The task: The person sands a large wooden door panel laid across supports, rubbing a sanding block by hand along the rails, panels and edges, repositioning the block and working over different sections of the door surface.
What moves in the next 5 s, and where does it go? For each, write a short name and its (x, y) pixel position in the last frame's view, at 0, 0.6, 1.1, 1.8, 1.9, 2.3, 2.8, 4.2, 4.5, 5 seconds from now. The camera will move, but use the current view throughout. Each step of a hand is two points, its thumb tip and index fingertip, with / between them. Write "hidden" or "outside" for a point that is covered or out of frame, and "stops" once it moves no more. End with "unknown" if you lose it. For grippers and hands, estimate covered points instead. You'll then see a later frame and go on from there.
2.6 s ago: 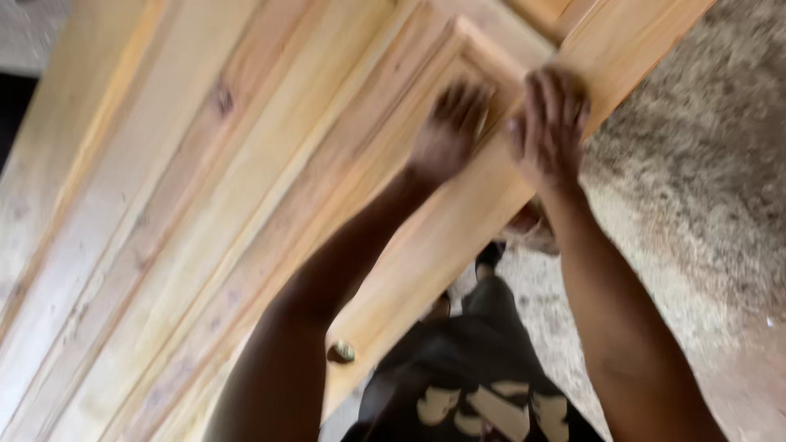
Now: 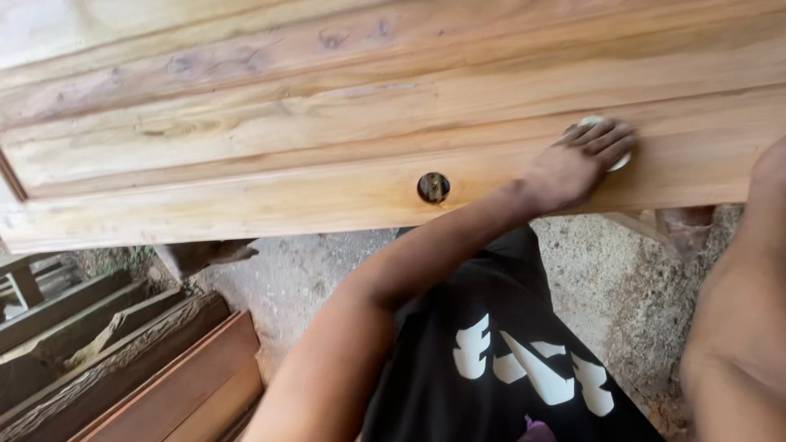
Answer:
folded sandpaper pad: (605, 142) (374, 164) (604, 96) outside outside (467, 11) (480, 2) outside outside outside
left hand: (578, 171)/(604, 144) (381, 176)/(387, 149) (575, 133)/(600, 92) (610, 22)/outside (666, 11)/outside (473, 55)/(494, 4) (505, 24)/outside outside outside outside

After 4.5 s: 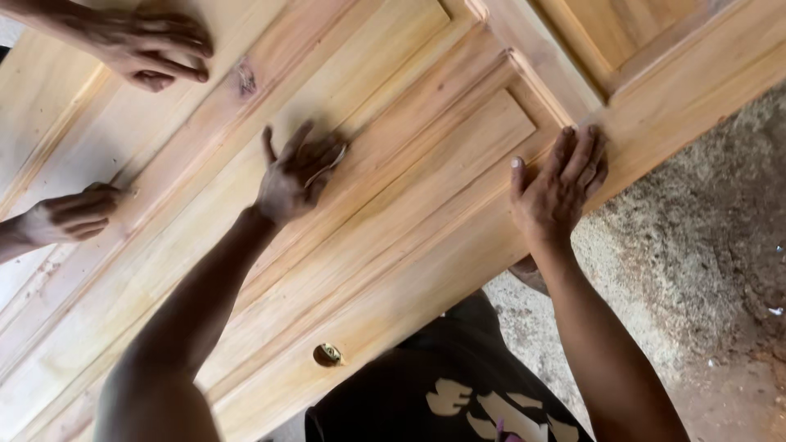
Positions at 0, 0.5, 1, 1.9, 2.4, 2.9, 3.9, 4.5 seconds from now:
folded sandpaper pad: (329, 155) (388, 103) (289, 196) (235, 319) (482, 214) (532, 306) (558, 326) outside
left hand: (341, 158)/(355, 134) (408, 94)/(422, 66) (300, 200)/(308, 177) (250, 329)/(256, 307) (477, 223)/(484, 202) (528, 311)/(496, 276) (545, 322)/(535, 316) (480, 181)/(443, 167)
right hand: (516, 159)/(572, 128) (519, 157)/(571, 127) (526, 154)/(576, 121) (530, 145)/(581, 116) (533, 152)/(543, 121) (548, 309)/(523, 290) (570, 322)/(541, 312) outside

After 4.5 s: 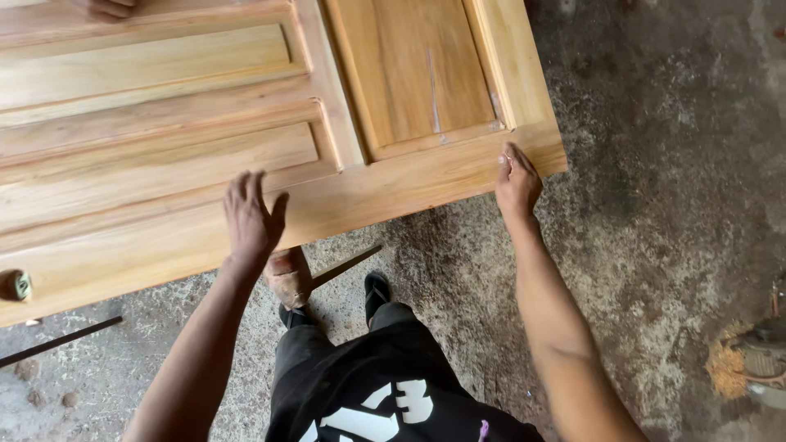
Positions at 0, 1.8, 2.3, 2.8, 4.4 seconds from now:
folded sandpaper pad: (508, 157) (356, 213) (363, 214) (348, 220) (237, 243)
left hand: (285, 199)/(260, 174) (278, 197)/(247, 171) (277, 197)/(248, 170) (275, 193)/(247, 169) outside
right hand: (486, 162)/(485, 152) (395, 204)/(391, 193) (373, 214)/(366, 209) (360, 208)/(355, 215) (234, 255)/(225, 249)

